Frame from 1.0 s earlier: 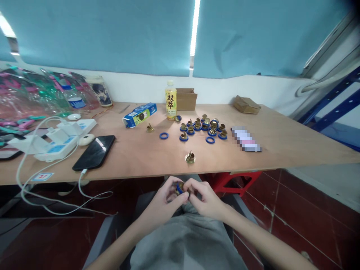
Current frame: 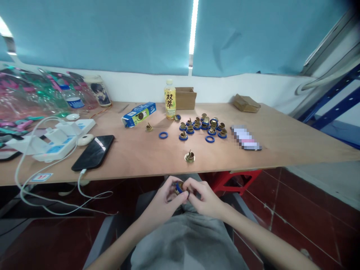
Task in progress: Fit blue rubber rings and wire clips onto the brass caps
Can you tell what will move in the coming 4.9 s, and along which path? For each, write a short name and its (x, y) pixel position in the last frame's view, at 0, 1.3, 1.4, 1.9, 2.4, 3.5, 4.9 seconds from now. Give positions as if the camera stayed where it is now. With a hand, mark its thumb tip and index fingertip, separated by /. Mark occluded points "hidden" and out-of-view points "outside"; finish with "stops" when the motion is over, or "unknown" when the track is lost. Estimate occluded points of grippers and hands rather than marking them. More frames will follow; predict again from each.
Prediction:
brass cap with blue rubber ring: (179, 187) (180, 188) (180, 188) (179, 188) (181, 188) (184, 185) (171, 172)
left hand: (188, 192)/(185, 188) (188, 193)/(184, 189) (188, 193)/(185, 188) (188, 193)/(185, 188) (188, 193)/(185, 188) (188, 196)/(185, 179) (175, 176)/(174, 168)
right hand: (188, 196)/(185, 197) (187, 196)/(185, 197) (187, 196)/(185, 197) (187, 196)/(185, 197) (188, 196)/(185, 197) (193, 188)/(190, 181) (199, 182)/(196, 184)

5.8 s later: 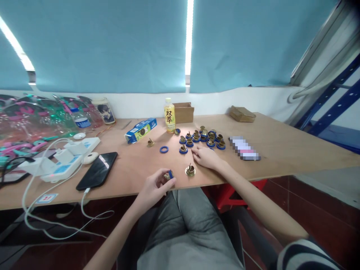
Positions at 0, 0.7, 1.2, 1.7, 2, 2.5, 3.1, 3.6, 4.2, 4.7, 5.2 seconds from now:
brass cap with blue rubber ring: (168, 175) (168, 176) (167, 177) (167, 177) (168, 176) (168, 176) (169, 177) (176, 185) (187, 202) (188, 204) (188, 205)
left hand: (175, 179)/(173, 176) (175, 180)/(173, 177) (174, 180)/(172, 177) (174, 181)/(172, 177) (174, 181)/(172, 177) (175, 180)/(173, 177) (175, 181)/(173, 179) (180, 192)/(179, 182) (192, 215)/(193, 194) (193, 219)/(193, 196) (193, 220)/(193, 196)
right hand: (193, 154)/(193, 155) (192, 154)/(192, 155) (191, 153)/(192, 154) (196, 165)/(194, 161) (209, 184)/(201, 174) (210, 188)/(202, 177) (206, 186)/(202, 186) (208, 191)/(203, 192) (207, 196)/(205, 202) (206, 200)/(205, 203) (206, 204)/(210, 205)

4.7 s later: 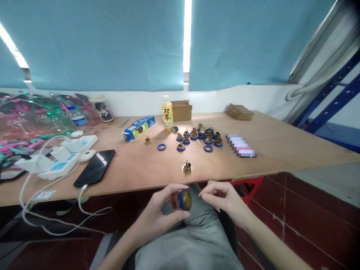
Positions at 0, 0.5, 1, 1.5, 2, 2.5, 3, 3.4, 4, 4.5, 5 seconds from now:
brass cap with blue rubber ring: (183, 200) (184, 201) (185, 202) (186, 204) (189, 207) (190, 209) (190, 209) (191, 211) stops
thin metal wire clip: (200, 194) (202, 197) (201, 203) (202, 204) (198, 206) (197, 208) (196, 209) hidden hidden hidden hidden
left hand: (188, 214)/(188, 192) (188, 215)/(188, 192) (189, 217)/(189, 193) (191, 219)/(192, 197) (192, 222)/(195, 200) (194, 224)/(196, 205) (195, 226)/(196, 203) (193, 225)/(196, 204) (185, 221)/(195, 214) (186, 221)/(195, 213) (190, 221)/(194, 215)
right hand: (202, 196)/(200, 198) (201, 199)/(206, 201) (204, 195)/(204, 201) (203, 197)/(206, 204) (199, 205)/(202, 206) (198, 212)/(201, 212) (195, 219)/(202, 217) (197, 223)/(206, 225) (196, 224)/(199, 234) stops

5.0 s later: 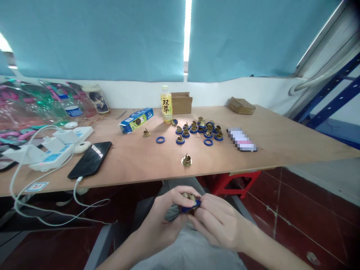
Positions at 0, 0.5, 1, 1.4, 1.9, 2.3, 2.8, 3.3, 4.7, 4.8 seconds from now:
brass cap with blue rubber ring: (191, 205) (191, 205) (191, 206) (193, 208) (192, 203) (191, 202) (199, 212) (191, 206) stops
thin metal wire clip: hidden hidden hidden hidden (199, 203) (198, 199) (204, 203) (196, 213) hidden hidden
left hand: (188, 214)/(193, 209) (190, 214)/(194, 211) (187, 214)/(195, 210) (197, 221)/(198, 203) (196, 217)/(195, 197) (196, 216)/(193, 195) (204, 232)/(202, 205) (198, 224)/(195, 198) (189, 215)/(193, 200) (189, 215)/(193, 199)
right hand: (195, 215)/(197, 225) (197, 213)/(201, 228) (198, 213)/(202, 229) (196, 226)/(200, 221) (196, 214)/(208, 212) (195, 208)/(208, 214) (206, 193)/(215, 203) (202, 207)/(211, 212) (197, 203)/(206, 212) (198, 204)/(207, 213)

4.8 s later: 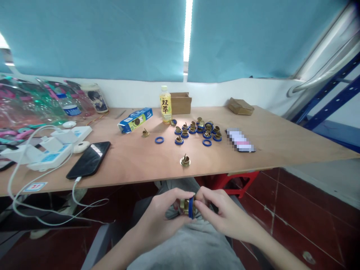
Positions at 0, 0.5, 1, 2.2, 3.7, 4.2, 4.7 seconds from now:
brass cap with blue rubber ring: (188, 207) (189, 208) (188, 208) (191, 209) (189, 211) stops
thin metal wire clip: hidden (195, 198) (194, 198) hidden (194, 219) hidden hidden
left hand: (187, 216)/(192, 200) (186, 214)/(192, 202) (188, 213)/(190, 201) (188, 212)/(193, 201) (184, 211)/(189, 206) (183, 213)/(193, 210) (180, 210)/(191, 207)
right hand: (196, 204)/(205, 213) (195, 200)/(200, 213) (195, 201)/(201, 213) (197, 203)/(202, 214) (199, 208)/(202, 215) (199, 212)/(208, 217) (196, 207)/(207, 214)

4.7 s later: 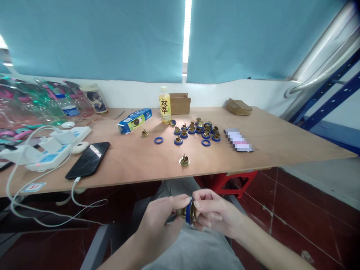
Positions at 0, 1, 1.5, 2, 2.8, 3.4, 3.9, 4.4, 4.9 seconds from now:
left hand: (179, 209)/(190, 206) (189, 213)/(188, 199) (191, 215)/(188, 198) (196, 217)/(190, 198) (195, 217)/(192, 200) (194, 218)/(191, 201) (193, 218)/(192, 205) (190, 220)/(190, 207) (190, 220)/(190, 208)
right hand: (195, 206)/(205, 212) (195, 197)/(201, 204) (190, 202)/(193, 200) (189, 204)/(192, 201) (185, 200)/(178, 200) (184, 200)/(178, 200) (183, 202)/(178, 202) (180, 206)/(177, 203) (180, 206)/(176, 203)

